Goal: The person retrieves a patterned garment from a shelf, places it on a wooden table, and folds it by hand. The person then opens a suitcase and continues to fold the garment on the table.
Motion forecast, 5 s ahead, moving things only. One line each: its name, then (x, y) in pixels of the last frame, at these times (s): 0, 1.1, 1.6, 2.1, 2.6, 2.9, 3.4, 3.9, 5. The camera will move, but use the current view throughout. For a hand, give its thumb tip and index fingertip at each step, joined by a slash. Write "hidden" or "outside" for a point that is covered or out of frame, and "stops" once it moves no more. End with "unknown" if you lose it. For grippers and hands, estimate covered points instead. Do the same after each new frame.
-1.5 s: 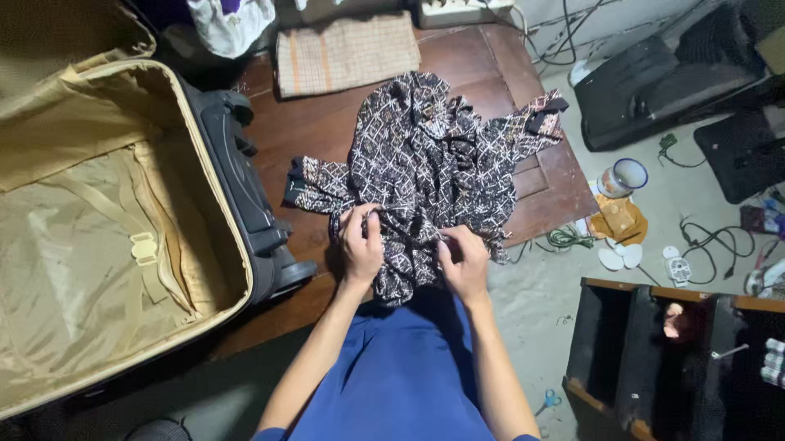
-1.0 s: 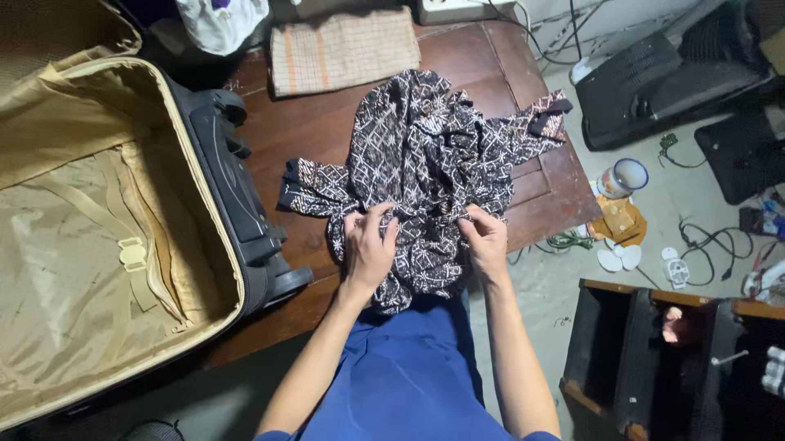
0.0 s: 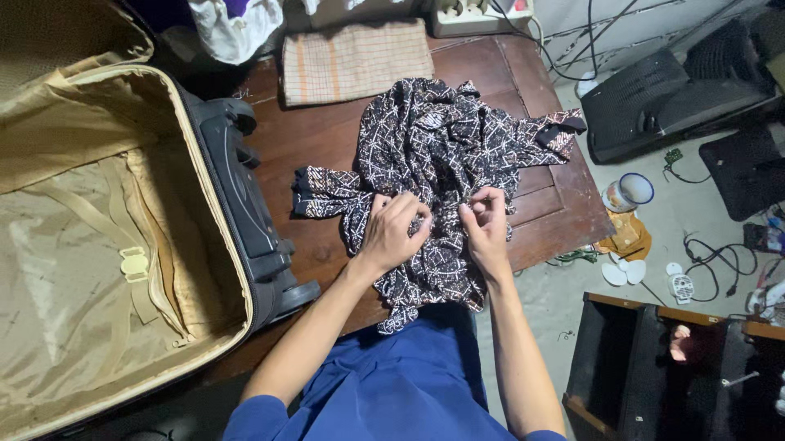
left hand: (429, 220)/(424, 218) (436, 229)/(430, 220) (428, 222)/(424, 217) (423, 236)/(440, 224) (372, 202)/(372, 195) (356, 192)/(363, 192) (436, 267)/(431, 226) (381, 208)/(385, 200) (403, 227)/(397, 226)
right hand: (462, 208)/(475, 198) (457, 213)/(460, 203) (459, 218)/(457, 205) (487, 209)/(491, 205) (457, 250)/(459, 235) (474, 257)/(476, 239) (502, 232)/(496, 230) (467, 256)/(465, 251) (450, 220)/(438, 215)

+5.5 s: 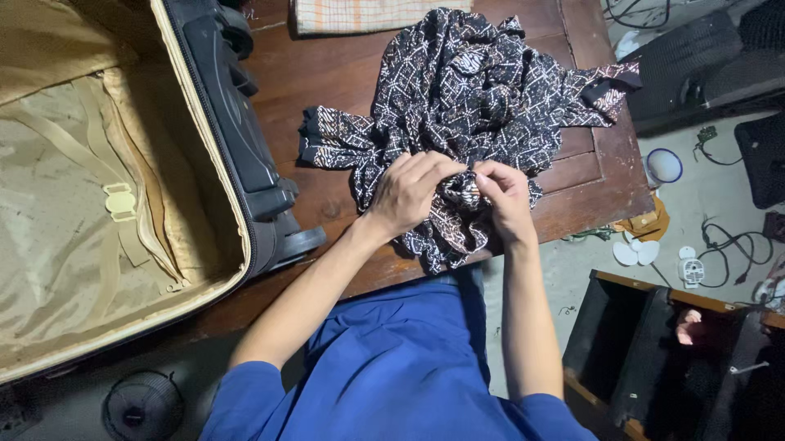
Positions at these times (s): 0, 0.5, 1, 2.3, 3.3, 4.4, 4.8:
left hand: (436, 176)/(459, 166) (449, 177)/(442, 177) (459, 182)/(452, 180) (452, 174)/(444, 172) (453, 178)/(446, 178) (457, 181)/(456, 176) (462, 184)/(460, 177)
right hand: (476, 179)/(474, 185) (459, 186)/(459, 188) (465, 177)/(461, 178) (463, 179)/(461, 170) (461, 180)/(462, 171) (465, 181)/(465, 176) (474, 180)/(475, 181)

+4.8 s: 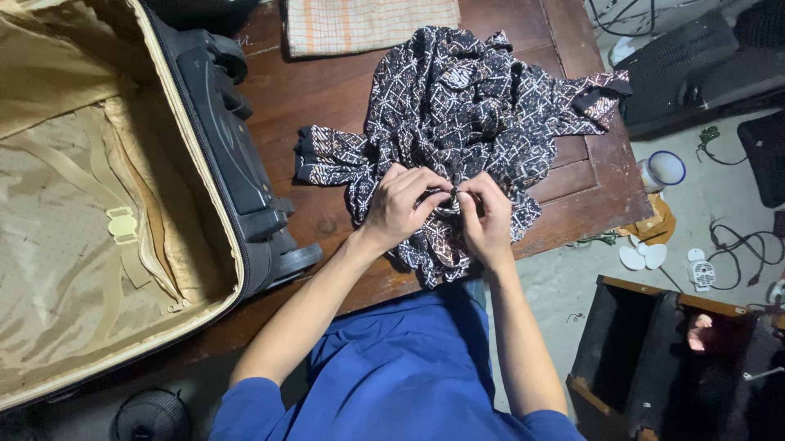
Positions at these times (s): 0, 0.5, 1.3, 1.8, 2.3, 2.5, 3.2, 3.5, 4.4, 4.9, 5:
left hand: (448, 196)/(445, 189) (391, 161)/(390, 154) (419, 187)/(411, 189) (434, 194)/(428, 188) (429, 192)/(423, 195) (434, 197)/(426, 198) (440, 202)/(436, 192) (420, 182)/(418, 173) (410, 173)/(413, 149) (434, 184)/(431, 181) (429, 178)/(424, 175)
right hand: (461, 191)/(461, 193) (517, 196)/(516, 196) (442, 200)/(447, 190) (448, 200)/(451, 193) (439, 203)/(444, 197) (444, 207)/(445, 201) (459, 202)/(456, 195) (475, 195)/(471, 194) (449, 176)/(453, 170) (465, 183)/(471, 169) (448, 195)/(456, 176)

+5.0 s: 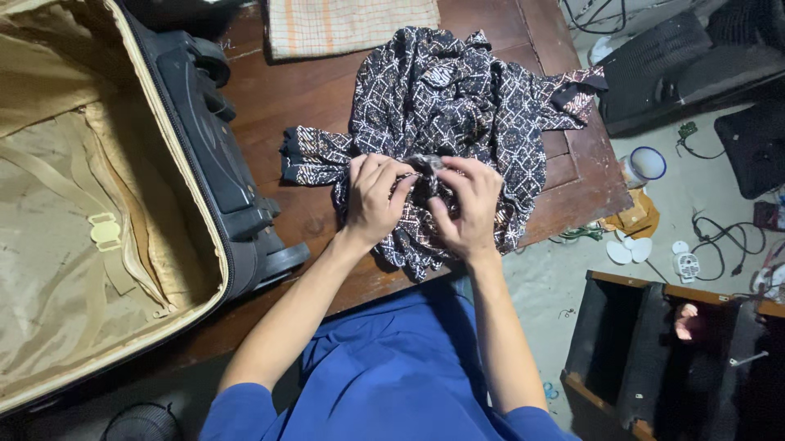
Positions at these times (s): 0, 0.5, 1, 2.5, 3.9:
left hand: (415, 176)/(410, 174) (429, 188)/(420, 178) (421, 182)/(413, 184) (424, 199)/(443, 192) (426, 192)/(421, 195)
right hand: (435, 192)/(442, 173) (447, 183)/(444, 171) (444, 186)/(438, 172) (446, 189)/(441, 190) (466, 181)/(472, 180)

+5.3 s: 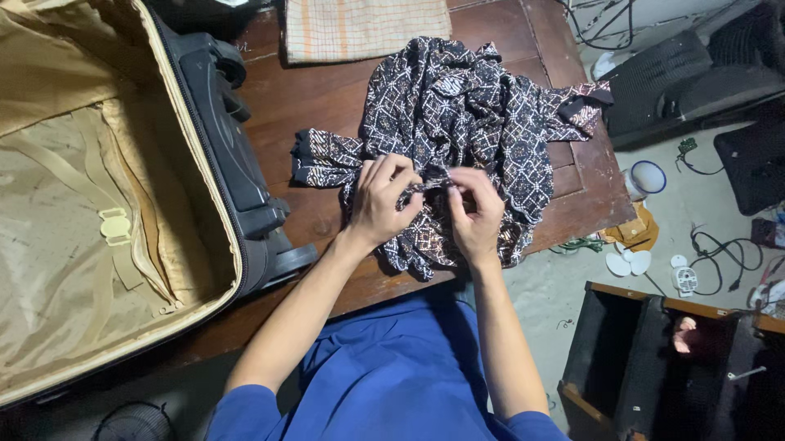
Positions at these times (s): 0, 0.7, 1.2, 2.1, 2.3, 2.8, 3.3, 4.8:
left hand: (419, 194)/(414, 183) (429, 187)/(423, 182) (434, 188)/(428, 182) (439, 201)/(434, 195) (433, 193)/(429, 193) (431, 197)/(430, 187) (423, 188)/(417, 187) (427, 201)/(425, 186)
right hand: (453, 187)/(454, 177) (441, 193)/(446, 188) (442, 197)/(443, 191) (449, 194)/(455, 194) (472, 184)/(475, 186) (508, 183)/(512, 188) (446, 203)/(443, 194) (435, 199)/(436, 190)

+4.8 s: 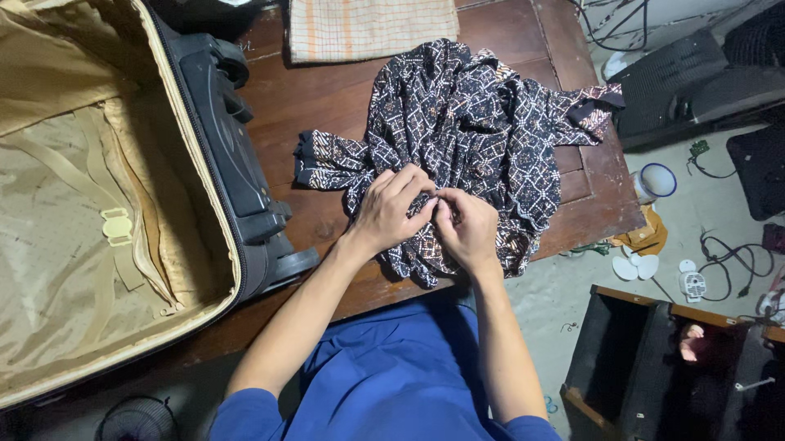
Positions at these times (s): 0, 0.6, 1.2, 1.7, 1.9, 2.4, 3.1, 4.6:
left hand: (431, 205)/(430, 189) (441, 205)/(438, 192) (408, 176)/(424, 170) (427, 189)/(420, 185) (419, 188)/(418, 178) (439, 202)/(447, 180) (451, 199)/(444, 189) (436, 198)/(428, 193)
right hand: (440, 202)/(440, 193) (454, 198)/(451, 196) (526, 193)/(523, 187) (447, 198)/(453, 183) (457, 190)/(461, 178) (489, 175)/(492, 166) (457, 197)/(451, 192) (443, 202)/(445, 194)

